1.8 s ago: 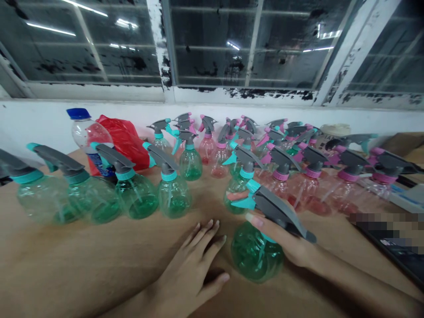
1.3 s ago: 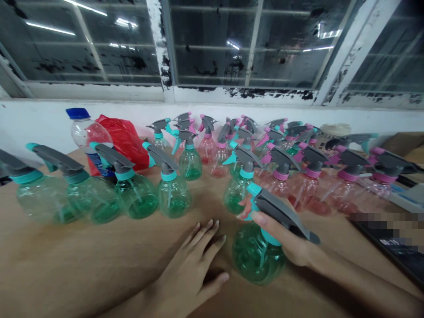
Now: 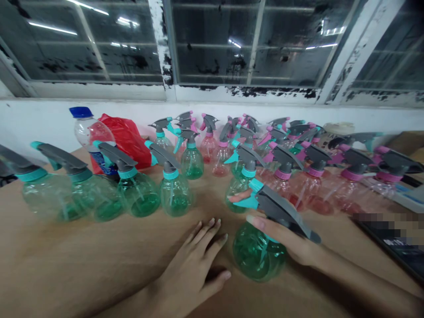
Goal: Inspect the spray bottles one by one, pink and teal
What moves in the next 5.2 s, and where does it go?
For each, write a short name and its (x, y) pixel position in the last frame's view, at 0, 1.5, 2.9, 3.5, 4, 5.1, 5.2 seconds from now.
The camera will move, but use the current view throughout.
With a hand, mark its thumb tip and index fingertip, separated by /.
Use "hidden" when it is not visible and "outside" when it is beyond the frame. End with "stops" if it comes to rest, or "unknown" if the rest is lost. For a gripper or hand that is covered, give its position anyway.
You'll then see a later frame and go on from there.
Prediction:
green spray bottle with teal trigger: (263, 239) (264, 241) (263, 239) (264, 241) (264, 240) (212, 197) (210, 193)
left hand: (227, 272)/(228, 236) (227, 274)/(228, 237) (227, 273)/(228, 237) (227, 274)/(228, 237) (227, 271)/(228, 237) (244, 310)/(237, 272) (245, 310)/(238, 269)
right hand: (249, 220)/(239, 202) (248, 223)/(238, 201) (247, 214)/(237, 193) (249, 211)/(243, 211) (253, 225)/(246, 193) (209, 200)/(214, 184) (207, 193)/(212, 179)

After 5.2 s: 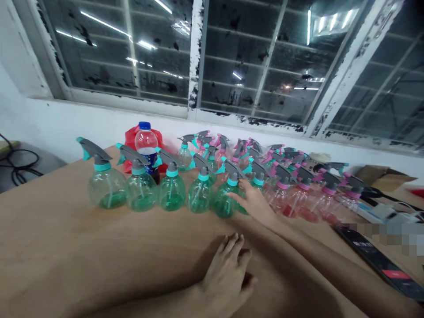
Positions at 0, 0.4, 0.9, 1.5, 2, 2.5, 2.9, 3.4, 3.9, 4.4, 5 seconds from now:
green spray bottle with teal trigger: (256, 183) (256, 183) (252, 188) (286, 224) (304, 237) (293, 222) (278, 216) stops
left hand: (259, 280)/(251, 254) (243, 259)/(242, 237) (238, 244)/(242, 231) (274, 260)/(262, 219) (303, 270)/(287, 228) (256, 251)/(258, 224) (252, 252)/(252, 225) (252, 251)/(254, 227) (251, 252)/(252, 229) unknown
right hand: (230, 192)/(232, 183) (242, 188)/(243, 180) (256, 170)/(264, 171) (297, 202)/(300, 203) (302, 217)/(294, 207) (290, 203)/(295, 212) (273, 203)/(273, 205) (269, 201)/(265, 201) (268, 200)/(260, 194) (270, 197)/(268, 196) (268, 201)/(266, 203)

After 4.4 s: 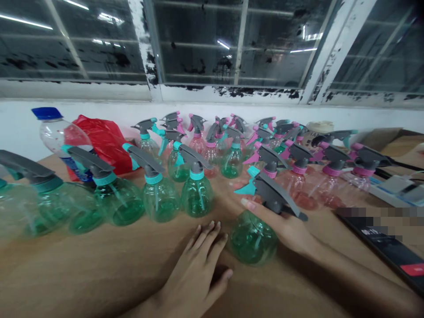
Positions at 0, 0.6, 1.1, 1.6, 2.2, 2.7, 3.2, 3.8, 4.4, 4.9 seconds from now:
right hand: (243, 204)/(242, 200) (241, 208)/(240, 210) (241, 208)/(238, 203) (247, 210)/(242, 208) (246, 211)/(236, 196) (246, 211)/(242, 205) (249, 209)/(244, 210) (245, 211)/(235, 191) (245, 212)/(235, 197) (247, 211)/(238, 200)

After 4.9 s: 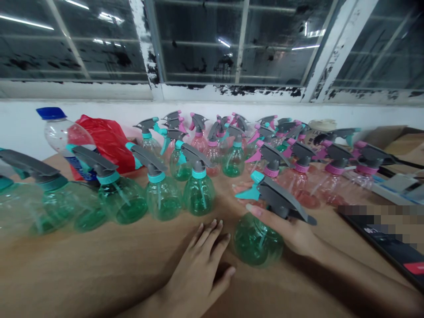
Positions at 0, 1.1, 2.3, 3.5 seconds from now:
green spray bottle with teal trigger: (260, 228) (260, 230) (233, 183) (233, 183)
left hand: (231, 269)/(231, 238) (231, 269)/(231, 238) (231, 264)/(228, 239) (229, 259)/(231, 232)
right hand: (249, 209)/(241, 199) (247, 212)/(249, 209) (227, 204)/(244, 180) (260, 185)/(277, 173)

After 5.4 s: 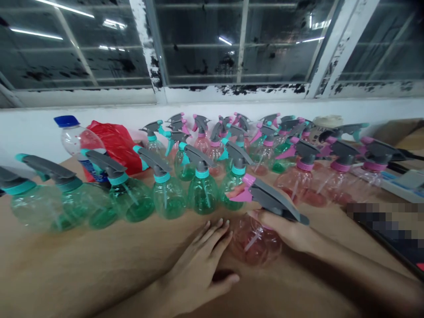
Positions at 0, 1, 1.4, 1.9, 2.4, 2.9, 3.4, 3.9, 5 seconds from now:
right hand: (250, 209)/(243, 213) (246, 211)/(234, 207) (251, 206)/(245, 211) (246, 213)/(240, 213) (245, 216)/(232, 206) (244, 216)/(234, 211) (248, 216)/(234, 208) (247, 216)/(233, 207) (247, 222)/(233, 200)

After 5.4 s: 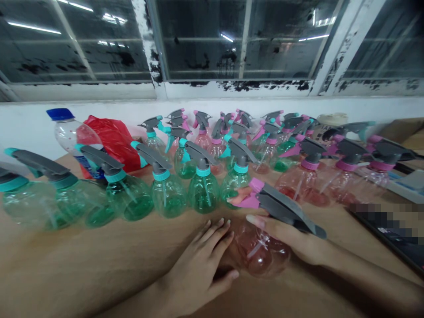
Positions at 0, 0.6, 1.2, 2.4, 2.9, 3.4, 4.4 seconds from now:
right hand: (249, 219)/(233, 206) (248, 216)/(232, 197) (249, 217)/(232, 195) (249, 210)/(234, 198) (250, 212)/(234, 197) (250, 212)/(235, 199) (250, 211)/(246, 183)

